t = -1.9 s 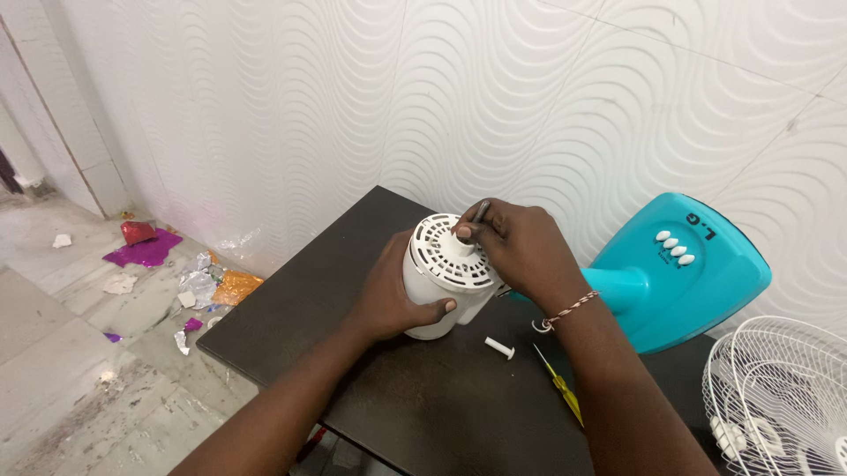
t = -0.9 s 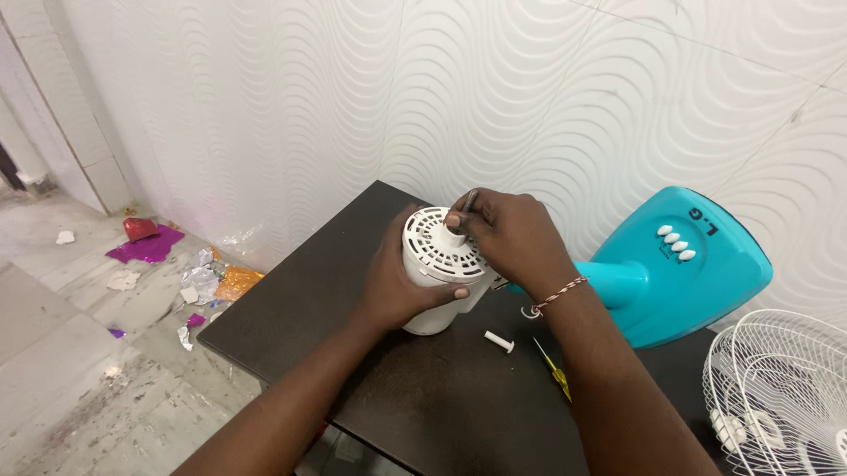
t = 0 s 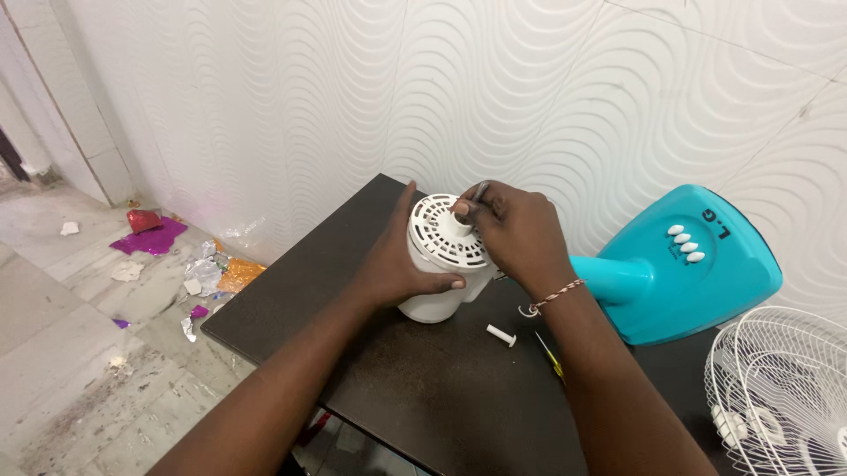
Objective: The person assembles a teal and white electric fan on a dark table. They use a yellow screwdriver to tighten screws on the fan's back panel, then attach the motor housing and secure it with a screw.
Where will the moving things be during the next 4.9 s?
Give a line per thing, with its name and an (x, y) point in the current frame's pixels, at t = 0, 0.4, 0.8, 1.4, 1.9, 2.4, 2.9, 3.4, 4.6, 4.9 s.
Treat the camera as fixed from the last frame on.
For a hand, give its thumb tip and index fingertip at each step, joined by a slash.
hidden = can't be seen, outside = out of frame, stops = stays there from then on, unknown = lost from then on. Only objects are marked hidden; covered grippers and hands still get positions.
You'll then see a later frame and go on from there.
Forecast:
teal fan base with stand: (678, 268) (678, 268) (678, 268) (695, 277) (693, 267) (687, 261) (688, 264) (691, 265) (692, 276) (685, 267)
left hand: (463, 287)/(406, 183) (469, 287)/(400, 175) (454, 250)/(429, 197) (431, 243)/(431, 195) (435, 238)/(418, 180) (475, 238)/(459, 212) (463, 231)/(451, 213) (467, 225)/(456, 212) (470, 226)/(465, 210) (466, 219)/(461, 206)
right hand: (458, 204)/(466, 205) (459, 204)/(468, 207) (466, 216)/(465, 214) (475, 281)/(485, 218) (474, 276)/(482, 214) (479, 278)/(479, 213) (477, 278)/(480, 225) (479, 279)/(478, 233) (471, 271)/(493, 224) (465, 270)/(484, 243)

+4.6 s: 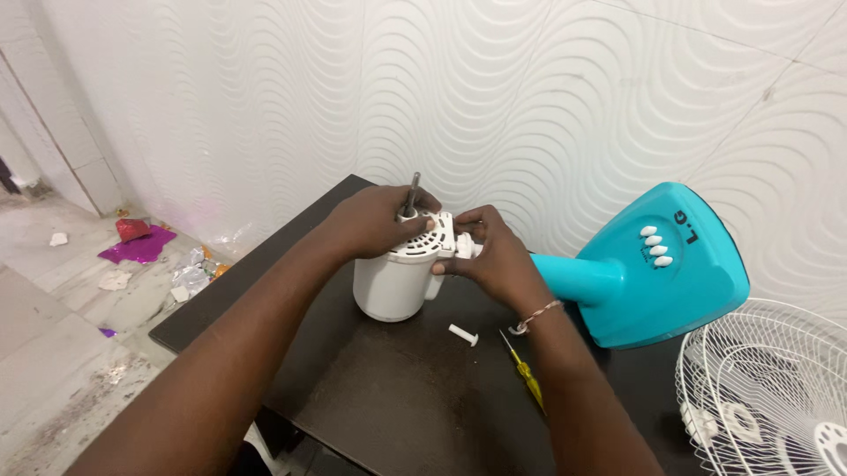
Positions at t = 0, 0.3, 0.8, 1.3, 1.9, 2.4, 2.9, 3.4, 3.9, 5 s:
teal fan base with stand: (647, 270) (639, 261) (655, 270) (654, 264) (656, 266) (655, 266) (658, 270) (666, 290) (632, 248) (647, 265)
left hand: (433, 226)/(430, 210) (429, 219)/(427, 206) (431, 217)/(433, 212) (432, 264)/(425, 198) (431, 269)/(420, 198) (422, 280)/(374, 177) (418, 283)/(371, 192) (415, 278)/(379, 190) (410, 284)/(389, 204) (423, 271)/(381, 196)
right hand: (435, 272)/(460, 224) (431, 271)/(450, 243) (436, 269)/(450, 244) (433, 266)/(452, 257) (433, 268)/(450, 259) (434, 272)/(458, 244) (414, 194)/(418, 171) (404, 195)/(401, 213) (408, 192)/(401, 208) (405, 189)/(401, 205)

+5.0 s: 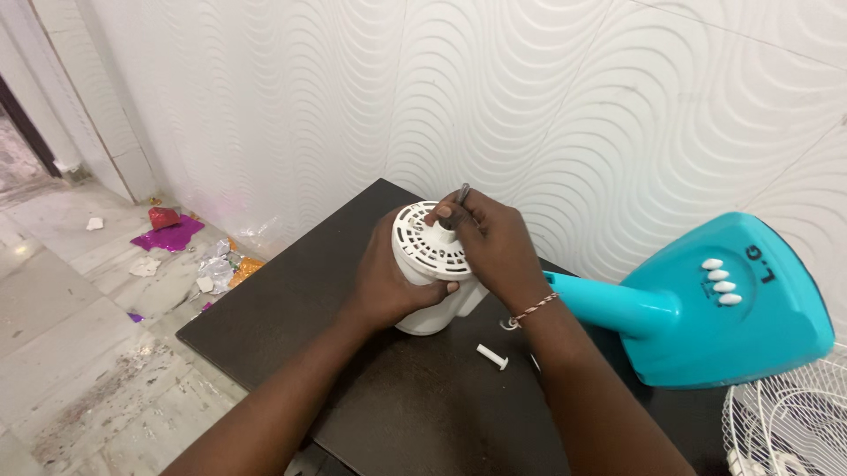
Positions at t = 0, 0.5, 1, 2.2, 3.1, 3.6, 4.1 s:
teal fan base with stand: (709, 305) (710, 307) (713, 307) (715, 311) (704, 298) (715, 306) (728, 313)
right hand: (440, 203)/(434, 219) (441, 206)/(435, 218) (445, 202)/(437, 217) (454, 201)/(445, 215) (454, 206)/(446, 225) (445, 208)/(439, 223) (471, 225)/(471, 211)

